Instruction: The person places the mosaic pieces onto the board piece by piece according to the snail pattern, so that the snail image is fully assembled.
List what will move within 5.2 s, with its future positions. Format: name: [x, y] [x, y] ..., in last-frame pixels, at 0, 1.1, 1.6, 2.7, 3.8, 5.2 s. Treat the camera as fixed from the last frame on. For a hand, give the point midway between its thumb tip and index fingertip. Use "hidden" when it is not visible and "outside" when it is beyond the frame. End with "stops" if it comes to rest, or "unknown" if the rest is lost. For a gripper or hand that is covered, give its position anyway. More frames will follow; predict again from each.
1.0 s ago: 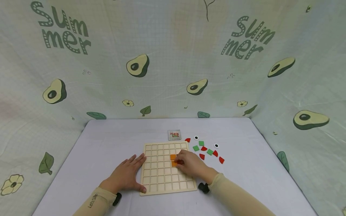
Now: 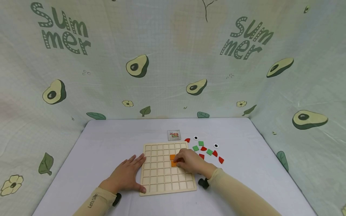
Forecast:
right hand: [176, 166] [176, 164] [191, 156] [203, 159] [203, 159] [195, 156]

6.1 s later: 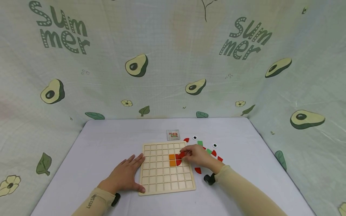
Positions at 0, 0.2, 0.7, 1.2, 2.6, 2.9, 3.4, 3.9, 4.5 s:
red quarter-circle mosaic piece: [182, 155] [179, 155] [170, 156] [167, 158] stops
right hand: [182, 158] [180, 159] [170, 158] [167, 160] [168, 159] [168, 160] [169, 159] [183, 155] [200, 170]

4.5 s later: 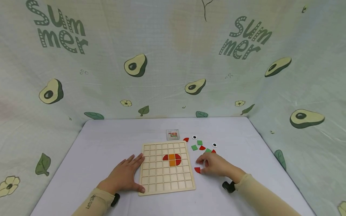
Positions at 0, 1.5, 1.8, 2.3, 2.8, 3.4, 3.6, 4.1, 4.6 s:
red quarter-circle mosaic piece: [198, 170] [193, 162] [193, 162] [190, 160] [185, 158] [180, 158] [178, 158] [174, 159] [168, 161]
right hand: [200, 170] [196, 165] [195, 165] [192, 164] [187, 162] [182, 162] [181, 161] [175, 162] [169, 164]

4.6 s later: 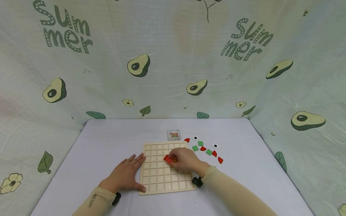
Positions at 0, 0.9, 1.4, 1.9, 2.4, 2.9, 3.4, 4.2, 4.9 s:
right hand: [170, 163] [169, 166] [169, 166] [169, 166] [172, 163] [184, 159] [190, 158] [202, 147] [217, 146]

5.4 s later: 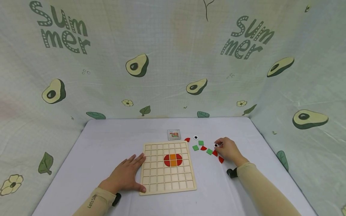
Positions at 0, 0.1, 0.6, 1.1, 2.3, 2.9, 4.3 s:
round black-and-white eye piece: [216, 145] [216, 145] [215, 145] [215, 145] [214, 143] [201, 142] [161, 151]
right hand: [218, 148] [218, 148] [217, 147] [217, 147] [215, 146] [201, 145] [160, 154]

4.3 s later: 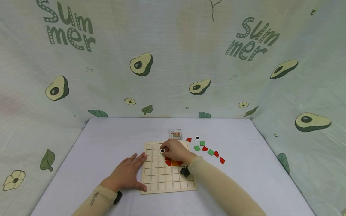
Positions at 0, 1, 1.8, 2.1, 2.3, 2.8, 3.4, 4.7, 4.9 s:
right hand: [162, 154] [160, 153] [165, 151] [172, 149] [177, 148] [188, 146] [196, 143] [199, 140] [199, 140]

